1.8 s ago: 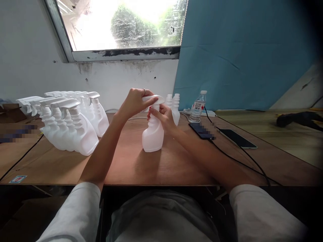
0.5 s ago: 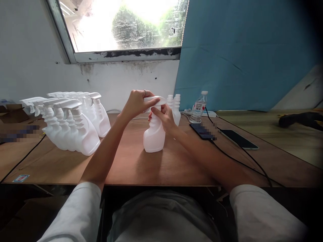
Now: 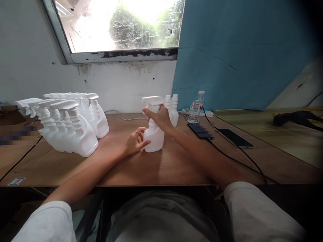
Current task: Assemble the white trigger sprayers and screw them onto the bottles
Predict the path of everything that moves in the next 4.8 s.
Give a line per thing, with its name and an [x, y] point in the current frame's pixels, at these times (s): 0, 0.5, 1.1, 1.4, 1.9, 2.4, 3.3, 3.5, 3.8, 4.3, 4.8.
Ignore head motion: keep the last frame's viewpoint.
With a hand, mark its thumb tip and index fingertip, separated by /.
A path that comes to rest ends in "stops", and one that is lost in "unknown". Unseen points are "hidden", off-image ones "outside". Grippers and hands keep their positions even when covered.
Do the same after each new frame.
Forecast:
white spray bottle with trigger: [154, 132] [145, 130] [115, 124] [109, 123] stops
white trigger sprayer head: hidden [157, 133] [157, 133] [157, 133] [157, 133] [157, 133] [156, 137] [156, 138] [156, 138] stops
left hand: [150, 140]/[147, 131] [150, 145]/[144, 141] [135, 136]/[136, 134] [129, 134]/[131, 130] [128, 132]/[128, 133] [157, 141]/[160, 133] [154, 140]/[155, 134] [155, 141]/[155, 134] [154, 141]/[155, 136] stops
right hand: [143, 110]/[149, 110] [135, 109]/[140, 109] [107, 118]/[114, 110] [107, 121]/[112, 111] [165, 129]/[163, 129] [174, 138]/[172, 137] [159, 134]/[156, 134] [159, 135]/[156, 135] [159, 137]/[156, 136] [158, 139]/[155, 140] [157, 140]/[153, 137]

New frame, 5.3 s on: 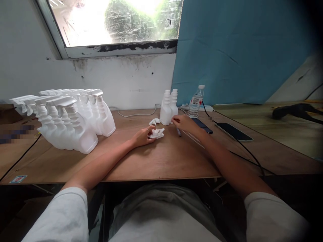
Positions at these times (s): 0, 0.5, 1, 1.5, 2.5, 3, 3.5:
thin white dip tube: [192, 138] [193, 139] [185, 116] [176, 119] [179, 113] stops
left hand: [155, 139]/[156, 131] [154, 141]/[158, 133] [155, 143]/[160, 136] [158, 143]/[156, 139] stops
right hand: [172, 122]/[171, 124] [185, 134]/[189, 135] [182, 113]/[183, 113] [165, 123]/[164, 124] [169, 116]/[164, 123] [168, 116]/[164, 123] [166, 118]/[162, 123]

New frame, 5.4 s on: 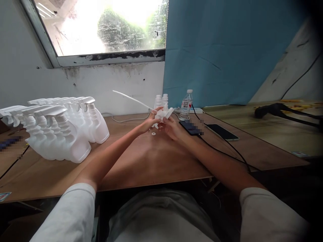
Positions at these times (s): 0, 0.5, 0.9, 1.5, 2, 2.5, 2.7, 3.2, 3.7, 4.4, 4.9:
white plastic bottle: [158, 103] [159, 115] [125, 108] [122, 111] [141, 129] stops
white trigger sprayer head: [164, 115] [208, 97] [202, 97] [189, 101] [151, 96] [140, 99] stops
thin white dip tube: [134, 100] [187, 69] [166, 90] [159, 104] hidden hidden hidden hidden hidden hidden hidden
left hand: [162, 120]/[162, 110] [164, 103]/[159, 99] [137, 102]/[139, 96] [137, 111]/[141, 106] [148, 119]/[154, 115] [136, 117]/[140, 114] [129, 100]/[132, 92] [133, 98]/[135, 95] stops
right hand: [164, 118]/[162, 116] [204, 97]/[201, 97] [198, 102]/[197, 101] [186, 106]/[186, 105] [151, 103]/[156, 104] [140, 105]/[140, 102] [139, 103]/[137, 101] [137, 107]/[137, 104] [136, 105]/[138, 102] [136, 106]/[139, 107] [137, 104]/[139, 106]

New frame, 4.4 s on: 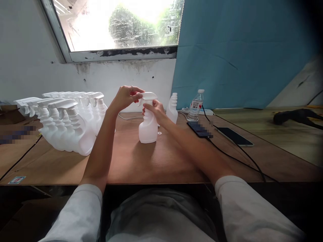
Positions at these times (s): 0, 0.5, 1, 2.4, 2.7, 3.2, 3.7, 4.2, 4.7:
white plastic bottle: [148, 128] [148, 128] hidden [114, 124] stops
white trigger sprayer head: [147, 96] [147, 97] hidden [106, 97] stops
white trigger sprayer head: [158, 124] [158, 124] [158, 124] [158, 124] [158, 124] [156, 126] [154, 135] [152, 137] [152, 137]
left hand: [143, 96]/[144, 94] [142, 97]/[144, 94] [172, 139]/[175, 127] [137, 135]/[136, 134] [144, 132]/[144, 130] [154, 131]/[155, 128] [151, 136]/[151, 136] [154, 139]/[155, 133] [155, 138]/[153, 134]

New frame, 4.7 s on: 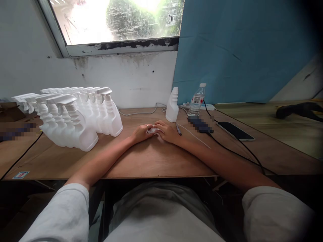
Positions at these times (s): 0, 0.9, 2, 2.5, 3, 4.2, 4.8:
white plastic bottle: [172, 108] [172, 108] [172, 108] [172, 108] [172, 108] [169, 104] [147, 111]
white trigger sprayer head: [152, 132] [154, 131] [154, 131] [155, 132] [154, 131] [199, 98] [222, 55]
thin white dip tube: [195, 136] [196, 137] [170, 106] [166, 105] [153, 105] [216, 64] [180, 85]
left hand: [155, 134]/[154, 130] [155, 135]/[154, 126] [155, 136]/[154, 126] [155, 136]/[155, 127] [155, 136]/[155, 127] [169, 115]/[172, 107] [141, 119]/[140, 111]
right hand: [156, 131]/[153, 130] [183, 128]/[185, 126] [160, 125]/[160, 126] [155, 124]/[157, 126] [154, 126]/[159, 128] [198, 98]/[199, 89] [210, 63]/[205, 72]

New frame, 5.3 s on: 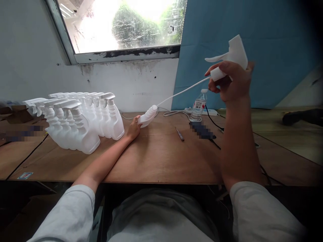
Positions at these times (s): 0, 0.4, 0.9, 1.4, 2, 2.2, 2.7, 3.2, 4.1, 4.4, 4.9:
white plastic bottle: [147, 117] [150, 118] [152, 119] [157, 122] [159, 127] [159, 128] [157, 129] stops
white trigger sprayer head: [232, 56] [206, 69] [203, 63] [162, 94] [159, 95] stops
thin white dip tube: [183, 91] [177, 97] [177, 95] hidden hidden hidden hidden hidden hidden hidden hidden
left hand: [141, 124]/[141, 116] [143, 125]/[143, 117] [145, 125]/[145, 117] [151, 130]/[150, 120] [149, 117]/[152, 112] [149, 92]/[153, 88] [162, 93]/[161, 92] [161, 94]/[161, 93] [161, 95]/[160, 94] [161, 96]/[161, 95] [153, 114]/[158, 113]
right hand: [217, 62]/[218, 75] [197, 74]/[196, 82] [192, 74]/[190, 78] [158, 101]/[161, 103] [153, 103]/[154, 106] [153, 104]/[153, 106] [155, 102]/[153, 105] [153, 103]/[153, 106] [153, 103]/[153, 107] [151, 104]/[152, 108] [157, 102]/[155, 107]

